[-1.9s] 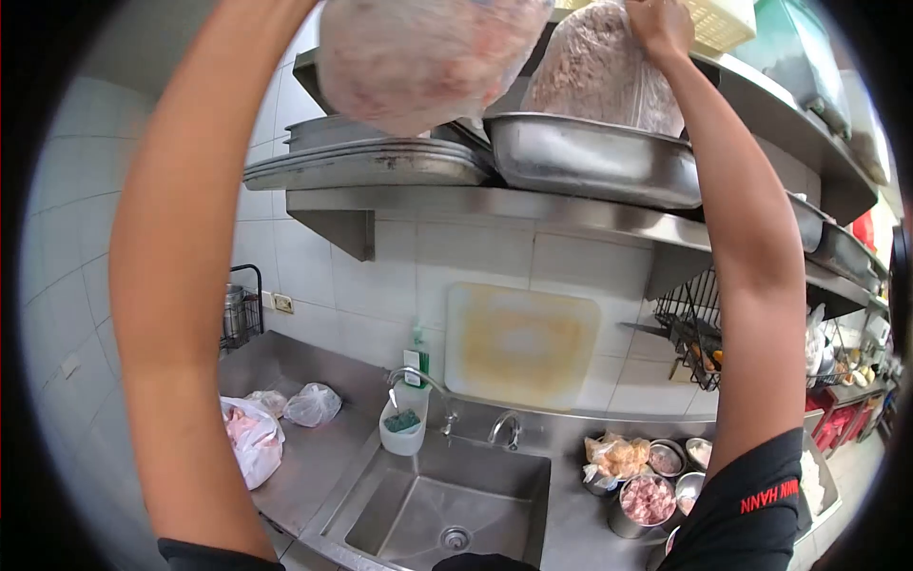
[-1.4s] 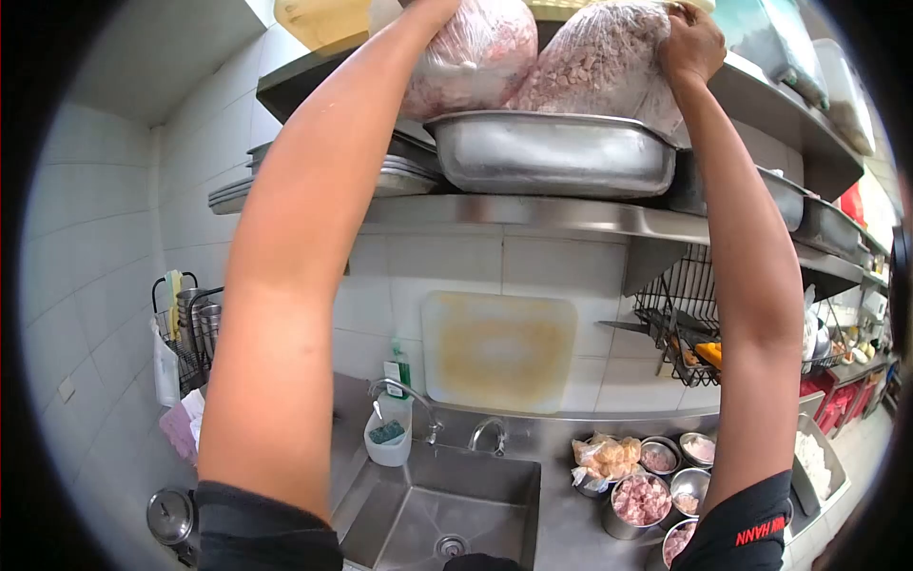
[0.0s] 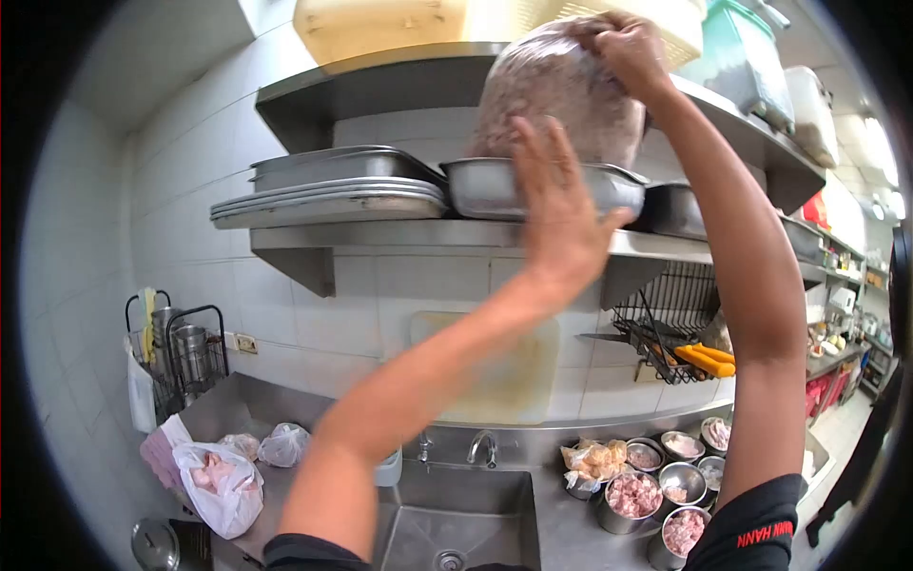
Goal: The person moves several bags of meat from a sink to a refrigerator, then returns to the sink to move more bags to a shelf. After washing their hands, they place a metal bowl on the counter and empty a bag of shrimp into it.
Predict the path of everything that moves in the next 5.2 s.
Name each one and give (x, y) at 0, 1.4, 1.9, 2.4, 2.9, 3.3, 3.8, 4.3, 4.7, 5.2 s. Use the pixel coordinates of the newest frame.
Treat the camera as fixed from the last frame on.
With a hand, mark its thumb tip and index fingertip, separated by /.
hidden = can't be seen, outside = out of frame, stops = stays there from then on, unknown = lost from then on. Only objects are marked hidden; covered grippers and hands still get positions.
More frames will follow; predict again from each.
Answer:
large clear bag of brownish meat: (559, 100) (559, 137) hidden hidden hidden hidden hidden hidden hidden hidden
left hand: (621, 201)/(546, 115) (525, 418)/(499, 355) (450, 555)/(443, 521) (401, 570)/(398, 568) (435, 538)/(430, 538) (472, 522)/(470, 518) (433, 536)/(428, 538) (303, 566)/(298, 563) (240, 557)/(239, 558) (198, 518)/(198, 520)
right hand: (588, 34)/(582, 29) (613, 157)/(614, 133) (598, 216)/(604, 201) (509, 526)/(504, 517) (447, 504)/(443, 505) (465, 502)/(461, 502) (484, 463)/(488, 459) (488, 491)/(490, 496) (426, 545)/(426, 546) (313, 496)/(315, 494)

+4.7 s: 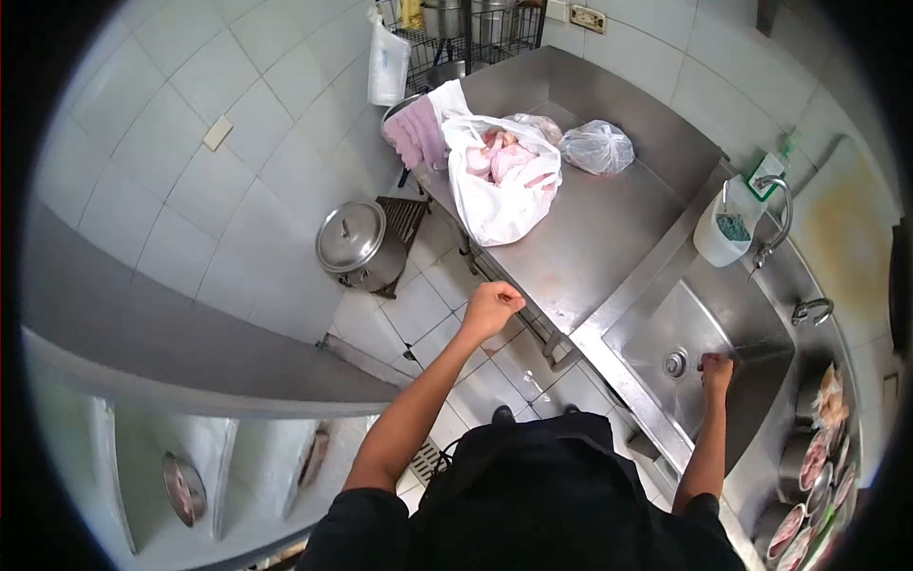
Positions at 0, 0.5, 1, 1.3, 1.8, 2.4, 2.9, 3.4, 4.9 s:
small clear bag of shrimp: (536, 128) (536, 128) (512, 126) hidden hidden hidden (608, 303) (637, 341) (603, 212)
left hand: (524, 302)/(518, 299) (472, 228)/(469, 230) (405, 266)/(401, 267) (402, 264)/(394, 269) (394, 289)/(386, 286) (325, 453)/(322, 442) (314, 508)/(311, 498) (347, 475)/(342, 464) (394, 84)/(396, 97)
right hand: (708, 359)/(704, 358) (651, 242)/(652, 239) (525, 124)/(525, 109) (491, 114)/(491, 102) (464, 139)/(463, 130) (562, 222)/(556, 214) (640, 278)/(637, 277) (669, 323)/(676, 319) (615, 189)/(621, 187)

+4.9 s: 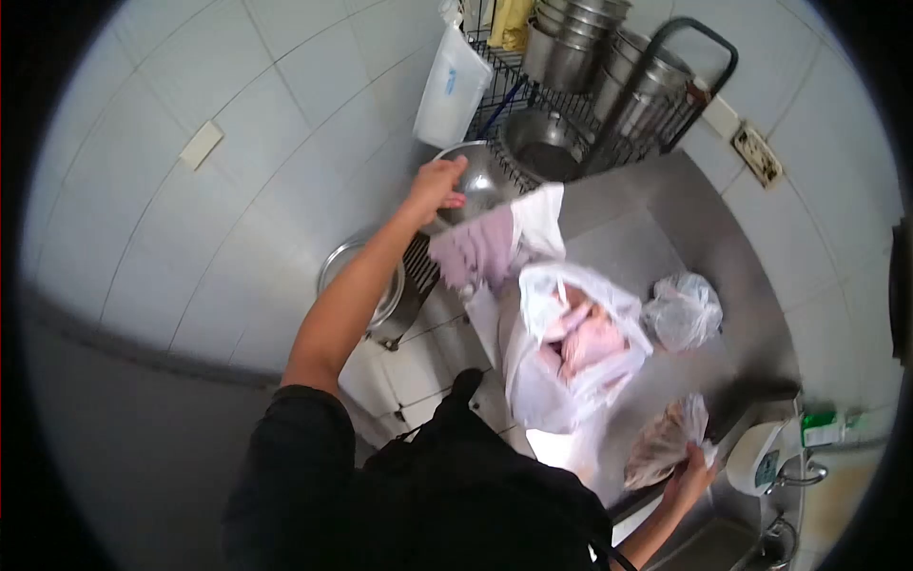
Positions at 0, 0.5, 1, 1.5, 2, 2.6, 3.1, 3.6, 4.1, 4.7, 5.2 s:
small clear bag of shrimp: (666, 443) (641, 463) (635, 466) (659, 445) (655, 459) (663, 450) (699, 286) (637, 253) stops
steel bowl: (542, 144) (550, 142) (473, 140) (445, 171) (479, 184) (444, 186) (327, 221) (298, 252) (301, 248) (307, 232) (344, 237)
steel mesh colander: (475, 183) (475, 183) (475, 183) (475, 183) (535, 185) (504, 194) (390, 208) (363, 226) (359, 219) (369, 227) (319, 220)
left hand: (464, 163)/(460, 176) (514, 144)/(508, 152) (434, 130)/(432, 133) (410, 160)/(407, 162) (442, 199)/(423, 199) (405, 207)/(406, 208) (301, 268)/(302, 269) (279, 307)/(280, 307) (287, 301)/(292, 301) (287, 271)/(288, 273) (318, 249)/(317, 255)
right hand: (693, 447)/(700, 442) (669, 476)/(677, 472) (663, 478)/(667, 473) (688, 461)/(689, 459) (685, 472)/(684, 469) (701, 460)/(702, 456) (734, 277)/(734, 277) (659, 232)/(661, 234) (670, 241)/(665, 242) (358, 257)/(372, 270) (372, 282)/(377, 283)

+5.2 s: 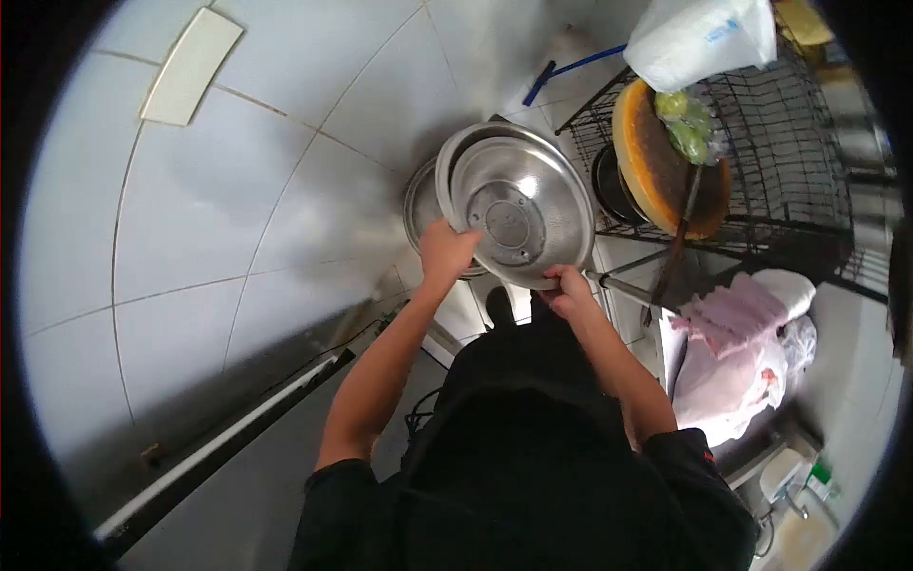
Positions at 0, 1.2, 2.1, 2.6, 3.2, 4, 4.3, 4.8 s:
steel bowl: (519, 210) (538, 155) (565, 169) (565, 169) hidden hidden hidden hidden
steel mesh colander: (452, 160) (504, 139) (706, 252) hidden hidden hidden hidden hidden
left hand: (477, 230)/(468, 232) (321, 153)/(280, 138) (359, 163)/(313, 138) (729, 475)/(745, 451) (739, 426)/(760, 415) (703, 445)/(703, 441) (684, 444)/(687, 436) (731, 429)/(729, 418)
right hand: (545, 269)/(545, 263) (537, 183)/(534, 184) (589, 375)/(585, 353) (741, 440)/(760, 434) (745, 444)/(757, 430) (742, 466)/(751, 458) (727, 451)/(738, 440) (730, 434)/(737, 427)

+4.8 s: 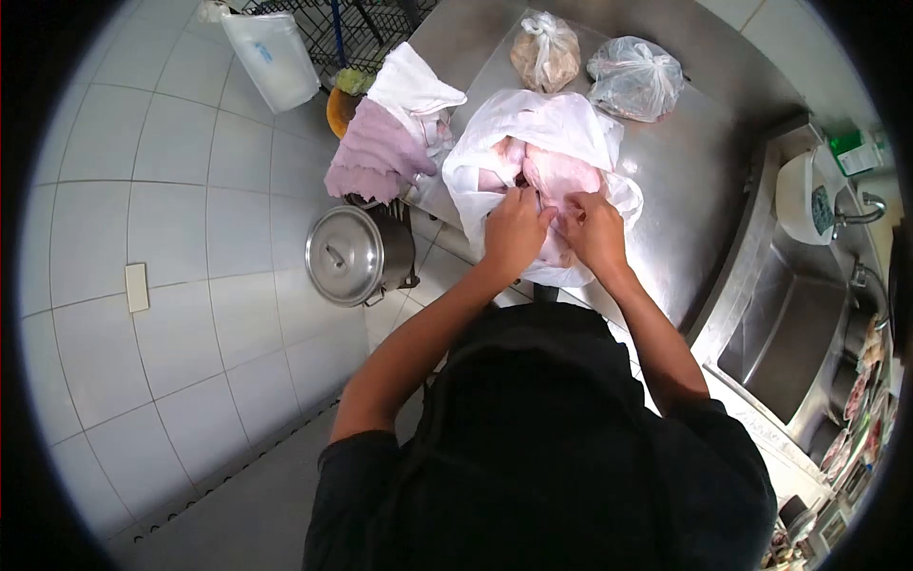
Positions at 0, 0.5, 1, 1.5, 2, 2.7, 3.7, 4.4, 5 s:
white plastic bag of raw chicken: (539, 183) (543, 182) (539, 182) (535, 183) (537, 184) (543, 180) (557, 172) (553, 183) (556, 187)
left hand: (551, 212)/(531, 205) (546, 206)/(536, 205) (509, 208)/(502, 208) (392, 267)/(391, 266) (338, 364)/(339, 366) (460, 219)/(438, 215) (399, 247)/(390, 242) (549, 118)/(541, 90) (566, 42)/(548, 39)
right hand: (569, 216)/(574, 202) (586, 222)/(591, 206) (554, 195)/(568, 158) (539, 175)/(538, 170) (670, 166)/(664, 173) (616, 180)/(631, 164) (769, 84)/(767, 84) (715, 456)/(727, 454) (639, 415)/(655, 417)

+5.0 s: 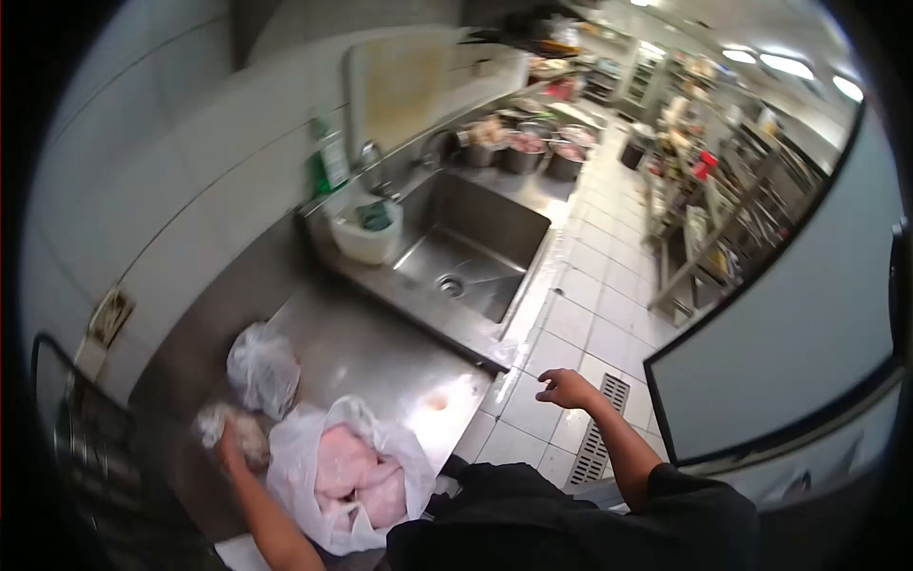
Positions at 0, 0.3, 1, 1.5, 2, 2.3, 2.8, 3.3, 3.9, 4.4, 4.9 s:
white plastic bag of raw chicken: (349, 475) (349, 475) (349, 475) (349, 475) (349, 475) (349, 475) (349, 475) (354, 474) (340, 476) (306, 480) (294, 478)
left hand: (225, 416)/(220, 427) (221, 427)/(217, 434) (271, 488)/(264, 488) (353, 471)/(331, 486) (351, 480)/(329, 497) (358, 473)/(338, 493) (323, 500)/(305, 510) (361, 505)/(328, 521) (424, 471)/(379, 470) (383, 477)/(339, 472) (367, 487)/(322, 476)
right hand: (540, 398)/(543, 380) (566, 408)/(571, 392) (574, 347)/(569, 348) (595, 326)/(585, 327) (592, 325)/(580, 324) (590, 326)/(579, 325) (587, 331)/(578, 328) (569, 319)/(559, 314) (538, 327)/(530, 320) (538, 325)/(532, 319) (449, 365)/(440, 359)

